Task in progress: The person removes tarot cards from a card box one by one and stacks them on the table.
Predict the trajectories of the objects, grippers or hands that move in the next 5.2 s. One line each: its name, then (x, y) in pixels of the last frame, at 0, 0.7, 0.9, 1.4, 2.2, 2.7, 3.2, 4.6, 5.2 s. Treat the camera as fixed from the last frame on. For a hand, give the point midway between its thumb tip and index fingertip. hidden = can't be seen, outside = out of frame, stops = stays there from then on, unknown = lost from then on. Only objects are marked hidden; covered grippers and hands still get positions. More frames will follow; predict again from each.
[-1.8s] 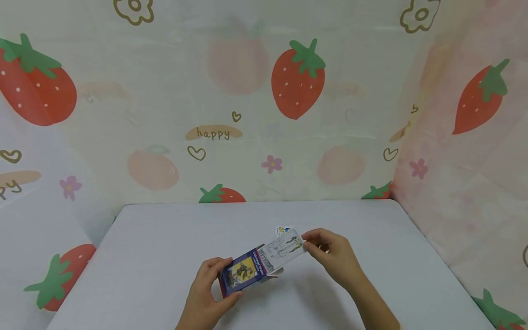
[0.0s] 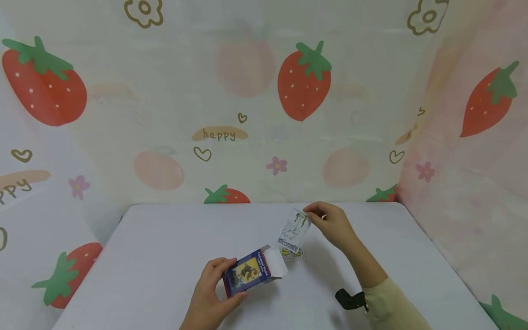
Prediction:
white card with line drawing: (295, 230) (292, 234) (292, 234) (290, 236) (291, 240) stops
right hand: (301, 210) (295, 212) (294, 213) (292, 215) (291, 218) stops

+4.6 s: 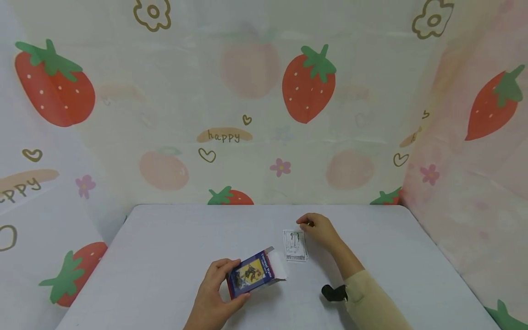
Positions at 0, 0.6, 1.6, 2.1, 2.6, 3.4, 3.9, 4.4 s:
right hand: (294, 220) (296, 223) (297, 246) (289, 257) (281, 263) (275, 268) stops

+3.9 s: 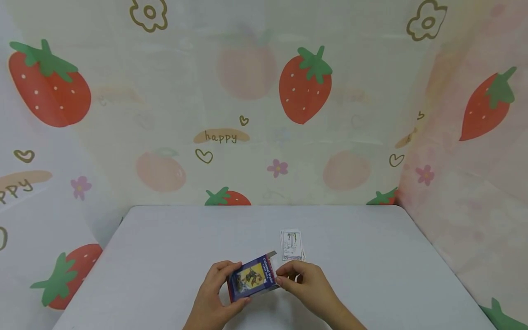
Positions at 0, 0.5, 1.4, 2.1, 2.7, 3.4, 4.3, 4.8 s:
text card with yellow band: hidden (272, 269) (275, 267) (275, 266) (277, 264) (285, 258) (293, 253) (296, 243)
right hand: (272, 269) (273, 269) (278, 264) (283, 259) (290, 252) (298, 245) (307, 238) (309, 227)

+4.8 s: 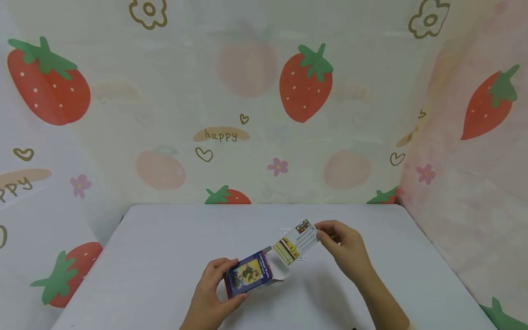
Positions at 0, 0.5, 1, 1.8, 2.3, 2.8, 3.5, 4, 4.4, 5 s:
text card with yellow band: (296, 242) (295, 229) (294, 226) (293, 234) (293, 237) (292, 239) (292, 242) stops
right hand: (309, 226) (305, 212) (301, 208) (297, 212) (295, 215) (293, 217) (292, 221) stops

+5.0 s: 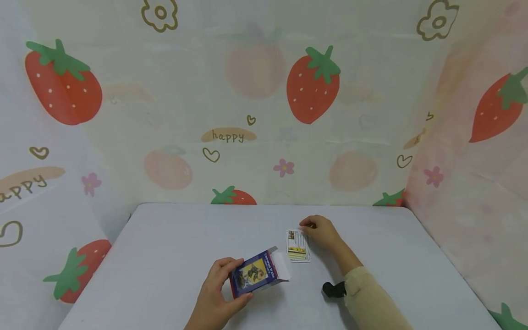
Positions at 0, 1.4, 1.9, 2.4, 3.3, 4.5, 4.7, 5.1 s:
right hand: (296, 223) (298, 237) (298, 245) (294, 254) (283, 263) (279, 269) stops

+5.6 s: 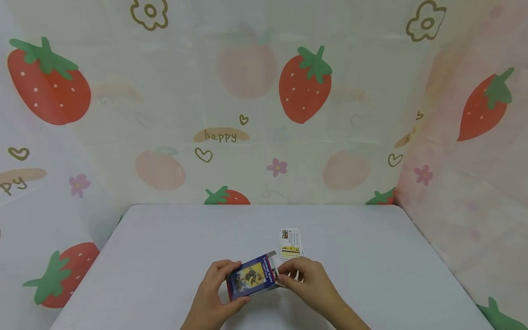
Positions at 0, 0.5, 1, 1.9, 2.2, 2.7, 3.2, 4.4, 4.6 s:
colorful illustrated tarot card: (273, 270) (275, 268) (276, 267) (279, 262) (283, 260) (291, 254) (298, 244) (293, 234) (292, 235)
right hand: (273, 268) (277, 264) (282, 260) (292, 252) (298, 247) (307, 239) (310, 229) (295, 212) (294, 212)

